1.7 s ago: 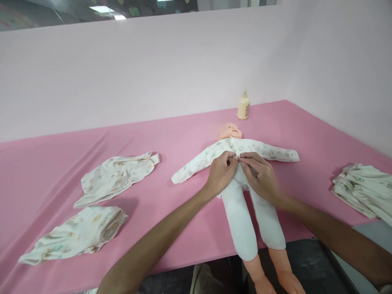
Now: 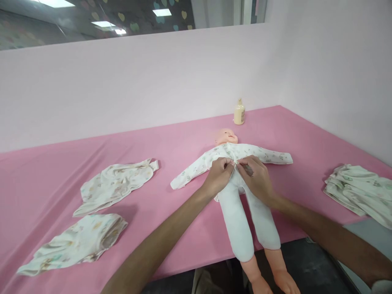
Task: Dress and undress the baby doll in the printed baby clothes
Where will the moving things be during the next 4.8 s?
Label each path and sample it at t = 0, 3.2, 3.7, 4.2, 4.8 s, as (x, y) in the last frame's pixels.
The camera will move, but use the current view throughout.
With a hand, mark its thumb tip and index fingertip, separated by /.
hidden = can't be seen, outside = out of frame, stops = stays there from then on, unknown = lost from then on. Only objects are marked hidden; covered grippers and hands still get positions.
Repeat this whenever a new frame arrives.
baby doll in printed top: (236, 180) (228, 155) (229, 154) (230, 154) (228, 160)
white baby pants with green print: (360, 191) (360, 191) (360, 191) (360, 191) (354, 183)
right hand: (239, 166)/(237, 166) (235, 139)/(230, 143) unknown

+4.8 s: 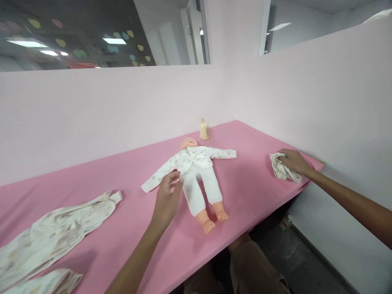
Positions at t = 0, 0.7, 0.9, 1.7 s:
white baby pants with green print: (284, 167) (214, 162) (204, 161) (195, 183)
left hand: (183, 178)/(181, 174) (187, 155)/(195, 146) (161, 149)/(169, 146) (188, 147)/(191, 146)
right hand: (279, 156)/(274, 157) (218, 140)/(211, 141) (222, 134)/(217, 138) (201, 160)/(195, 155)

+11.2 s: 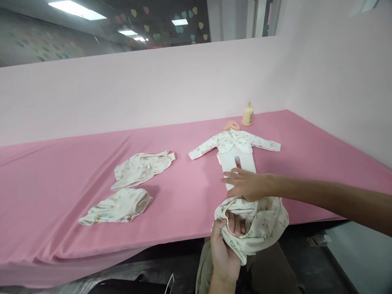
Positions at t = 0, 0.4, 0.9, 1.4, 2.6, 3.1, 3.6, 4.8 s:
white baby pants with green print: (255, 225) (255, 225) (254, 219) (254, 219) (250, 218) (250, 215) (249, 209) (247, 205)
left hand: (228, 218)/(229, 231) (228, 213)/(232, 219) (231, 214)/(234, 207) (231, 209)/(237, 201) (221, 198)/(238, 188) (222, 199)/(235, 189) (231, 199)/(237, 188) (233, 203)/(230, 196)
right hand: (241, 191)/(231, 197) (238, 187)/(232, 193) (238, 176)/(230, 183) (237, 174)/(226, 180) (231, 204)/(252, 203) (241, 216)/(243, 212) (242, 193)/(243, 191) (238, 194)/(239, 190)

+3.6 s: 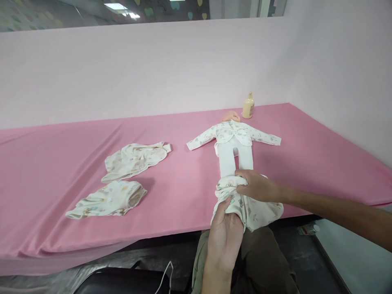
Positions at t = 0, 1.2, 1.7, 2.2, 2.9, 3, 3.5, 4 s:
white baby pants with green print: (247, 204) (246, 200) (246, 194) (247, 193) (245, 188) (252, 191) (251, 182) (241, 163)
left hand: (230, 194)/(235, 183) (231, 198)/(228, 190) (233, 206)/(232, 196) (236, 196)/(228, 185) (227, 197)/(221, 187) (246, 187)/(242, 173) (252, 155)/(250, 155) (226, 137)/(237, 133)
right hand: (240, 188)/(242, 186) (236, 188)/(238, 185) (237, 178)/(238, 176) (236, 176)/(235, 174) (261, 191)/(253, 179) (267, 189)/(261, 186) (261, 165)/(258, 158) (265, 198)/(262, 198)

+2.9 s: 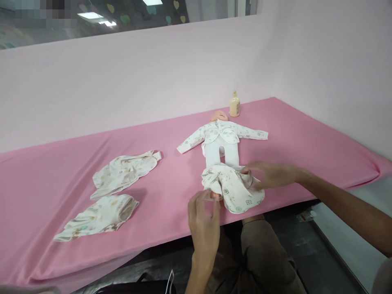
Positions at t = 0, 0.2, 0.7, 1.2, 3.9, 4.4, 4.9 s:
white baby pants with green print: (234, 186) (240, 189) (238, 180) (227, 163) (223, 179) (230, 177) (237, 176)
left hand: (216, 197)/(210, 189) (232, 185)/(228, 172) (236, 154)/(235, 154) (210, 139)/(221, 134) unknown
right hand: (249, 187)/(242, 176) (255, 184)/(250, 182) (247, 162)/(245, 155) (254, 193)/(252, 193) (265, 188)/(250, 170) unknown

